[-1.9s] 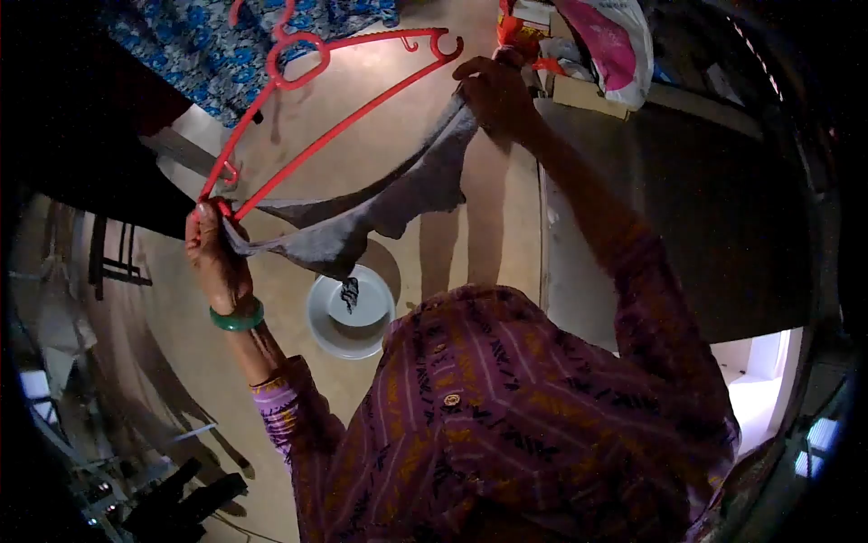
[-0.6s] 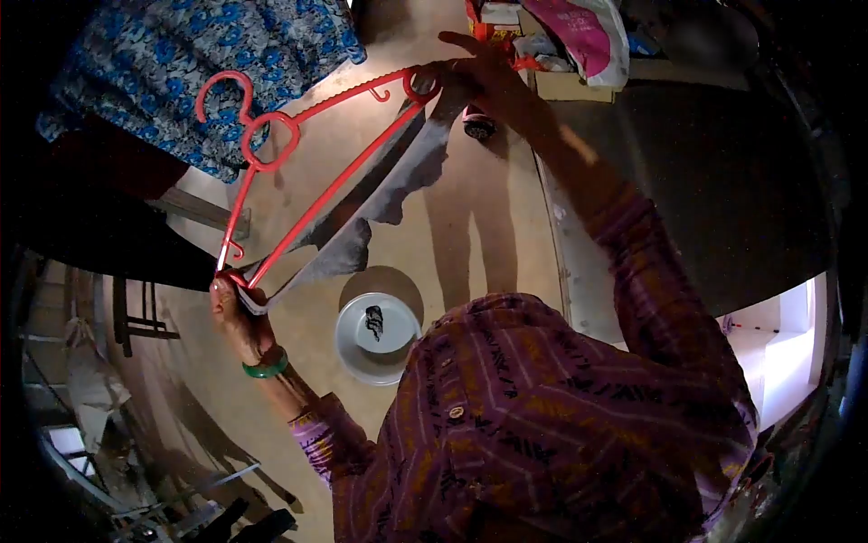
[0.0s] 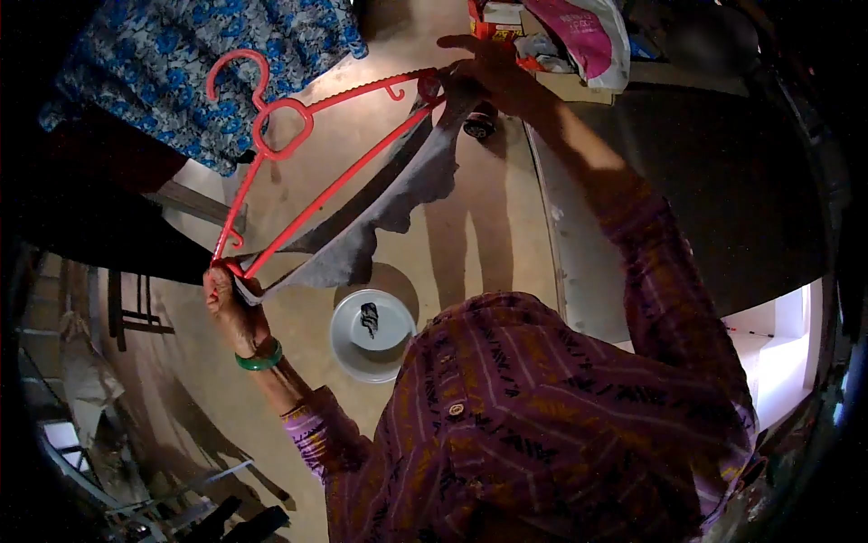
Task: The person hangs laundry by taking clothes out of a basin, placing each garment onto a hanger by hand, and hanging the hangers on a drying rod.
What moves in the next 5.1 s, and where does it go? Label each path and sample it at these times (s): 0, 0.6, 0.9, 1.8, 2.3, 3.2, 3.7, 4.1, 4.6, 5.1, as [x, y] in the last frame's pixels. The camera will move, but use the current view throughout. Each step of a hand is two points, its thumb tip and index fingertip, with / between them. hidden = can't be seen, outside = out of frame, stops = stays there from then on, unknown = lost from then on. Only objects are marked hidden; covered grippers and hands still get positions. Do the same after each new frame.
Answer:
red plastic hanger: [306, 157] [323, 167] [331, 168] [459, 8] outside hidden hidden hidden hidden hidden
gray underwear: [377, 214] [374, 248] [383, 217] [470, 110] [486, 103] outside outside outside outside outside
left hand: [220, 271]/[225, 266] [200, 274]/[212, 272] [197, 265]/[205, 251] [425, 174]/[446, 159] [437, 149]/[448, 160] [391, 232]/[395, 240] [377, 273]/[379, 277] [357, 282]/[362, 287] [381, 344]/[385, 347] [378, 393]/[382, 395]
right hand: [454, 72]/[440, 55] [468, 99]/[449, 85] [512, 82]/[497, 61] [640, 29]/[639, 51] [703, 7]/[693, 19] unknown

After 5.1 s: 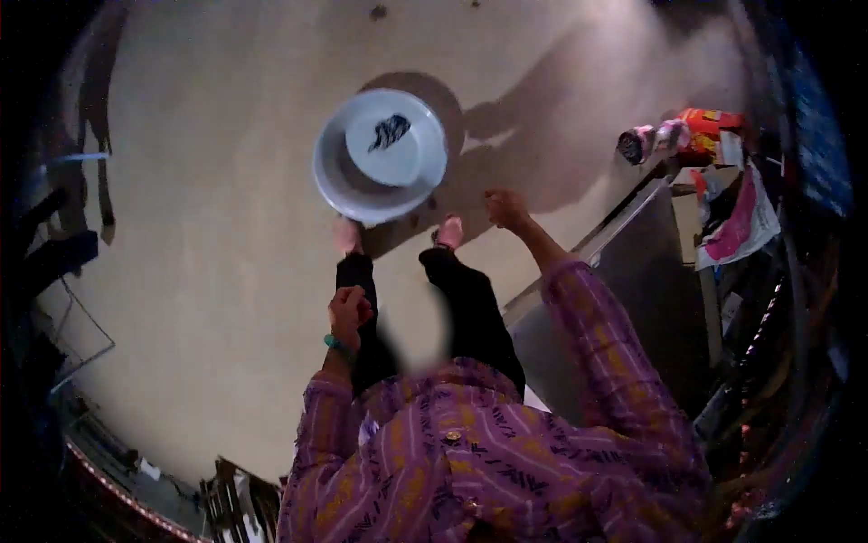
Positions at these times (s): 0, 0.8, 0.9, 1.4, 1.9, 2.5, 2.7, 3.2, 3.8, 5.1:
leopard-print underwear: [389, 132] [384, 138] [385, 147] [391, 213] [409, 237] [314, 313] [330, 291] [261, 446] [337, 192] [584, 58]
left hand: [361, 289]/[363, 295] [389, 254]/[392, 258] [387, 259]/[392, 261] [382, 205]/[398, 203] [434, 272]/[439, 258] [355, 300]/[401, 274] [401, 296]/[404, 280] [293, 440]/[333, 429] [384, 210]/[381, 197] [187, 42]/outside
right hand: [489, 205]/[488, 200] [398, 143]/[398, 137] [398, 157]/[401, 153] [408, 231]/[408, 225] [386, 201]/[380, 196] [230, 276]/[226, 224] [236, 237]/[249, 234] [151, 276]/[153, 321] [284, 99]/[298, 117] [795, 121]/[757, 32]

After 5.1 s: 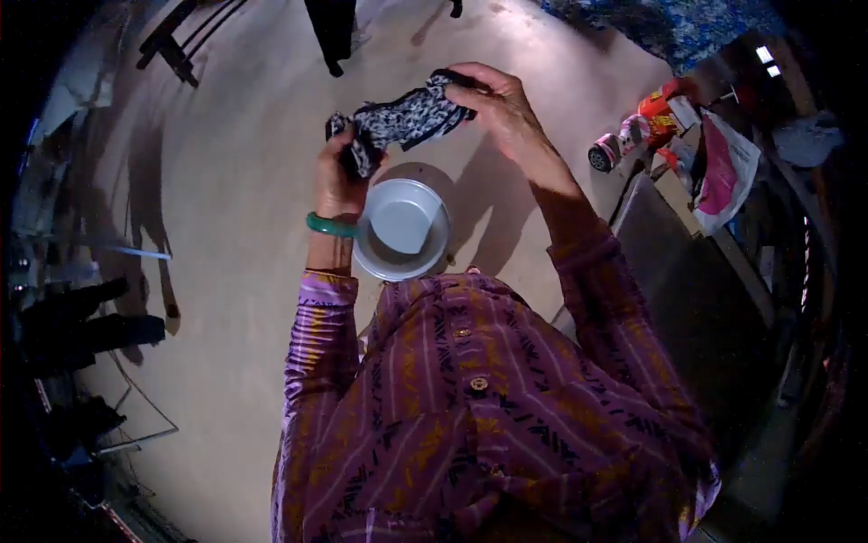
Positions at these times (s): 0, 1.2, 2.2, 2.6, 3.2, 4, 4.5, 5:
leopard-print underwear: [401, 119] [467, 164] [511, 181] [535, 230] [488, 227] [556, 176] [610, 224] [512, 173]
left hand: [343, 131]/[360, 120] [389, 98]/[402, 79] [433, 154]/[424, 139] [479, 204]/[479, 146] [538, 162]/[543, 151] [455, 162]/[453, 158] [512, 177]/[501, 181] [417, 118]/[420, 114]
right hand: [453, 89]/[447, 74] [546, 206]/[534, 198] [620, 135]/[603, 108] [615, 192]/[599, 160] [559, 174]/[548, 152] [666, 127]/[646, 143] [710, 131]/[682, 150] [656, 141]/[644, 135]

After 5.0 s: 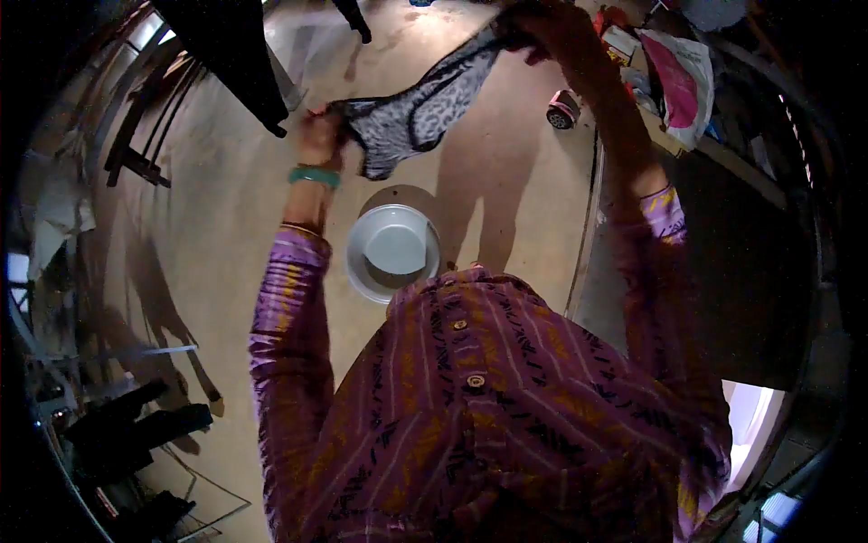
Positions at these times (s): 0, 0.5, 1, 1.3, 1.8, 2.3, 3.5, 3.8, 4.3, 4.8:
leopard-print underwear: [420, 111] [393, 97] [408, 190] [437, 174] [501, 119] [534, 83] [451, 98] [488, 122] [522, 127] [532, 123]
blue plastic hanger: hidden hidden hidden hidden hidden hidden [602, 134] [592, 114] [555, 117] [563, 110]
left hand: [335, 107]/[337, 103] [244, 81]/[249, 74] [270, 157]/[277, 159] [298, 65]/[305, 67] outside outside/[482, 0] [434, 7]/[443, 6] [481, 4]/[489, 11] [519, 1]/[533, 10] outside/[552, 8]
right hand: [515, 16]/[508, 20] [528, 54]/[524, 53] [514, 146]/[509, 145] [552, 143]/[546, 144] unknown

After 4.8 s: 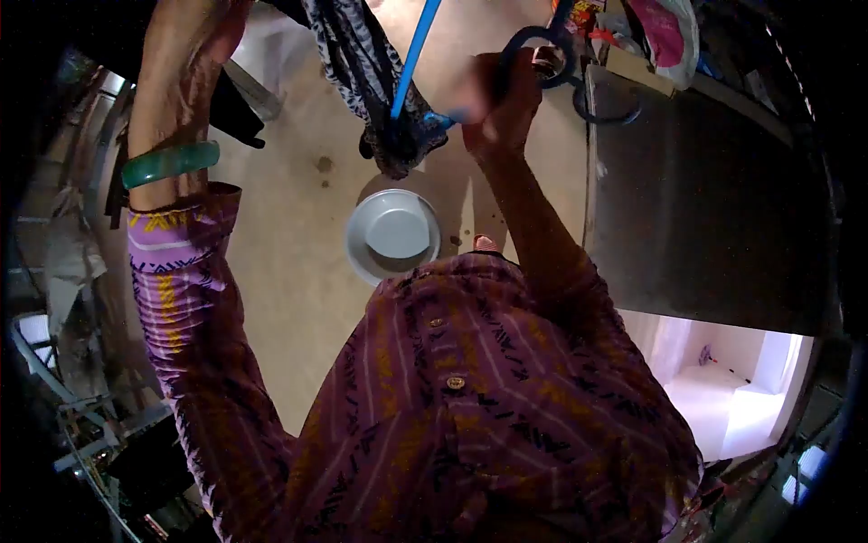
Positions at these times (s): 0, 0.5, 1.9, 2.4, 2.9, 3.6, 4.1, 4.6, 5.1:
leopard-print underwear: [370, 81] [350, 112] [327, 125] [351, 101] [354, 68] [566, 98] hidden hidden hidden
blue plastic hanger: [491, 48] [460, 5] [322, 47] [327, 40] [328, 10] [585, 7] hidden hidden hidden
left hand: outside [219, 19]/[232, 7] [212, 148]/[216, 135] [246, 114]/[245, 115] [252, 39]/[258, 40] [374, 23]/outside [416, 68]/[425, 67] [405, 83]/[417, 87] [413, 85]/[418, 91]
right hand: [519, 55]/[483, 78] [477, 65]/[478, 73] [377, 20]/[335, 28] [384, 18]/[358, 11] outside [728, 80]/[733, 86] unknown

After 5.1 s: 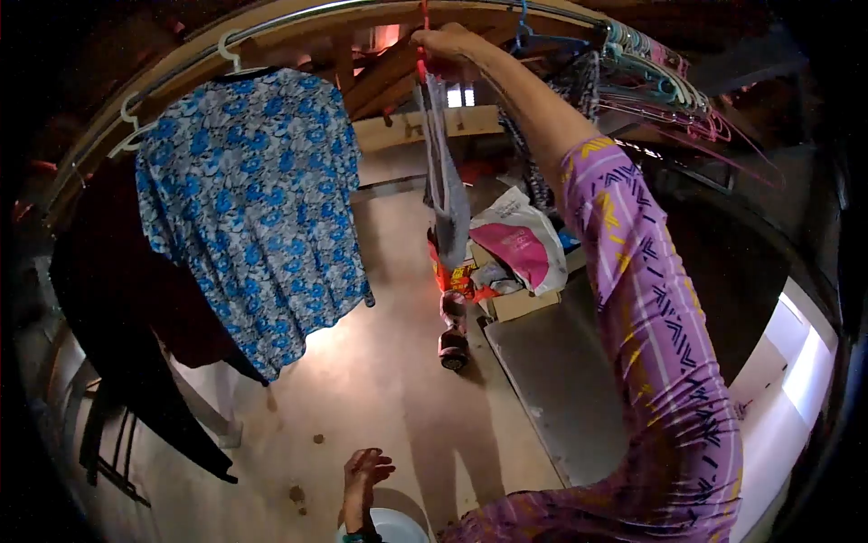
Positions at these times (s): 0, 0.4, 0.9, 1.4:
red plastic hanger: [425, 52] [389, 68] hidden hidden
gray underwear: [446, 183] [413, 179] hidden hidden
left hand: [372, 453]/[378, 453] [348, 486]/[356, 482] outside outside
right hand: [405, 38]/[422, 52] [397, 61]/[413, 65] [436, 408]/[440, 404] [432, 538]/[440, 537]

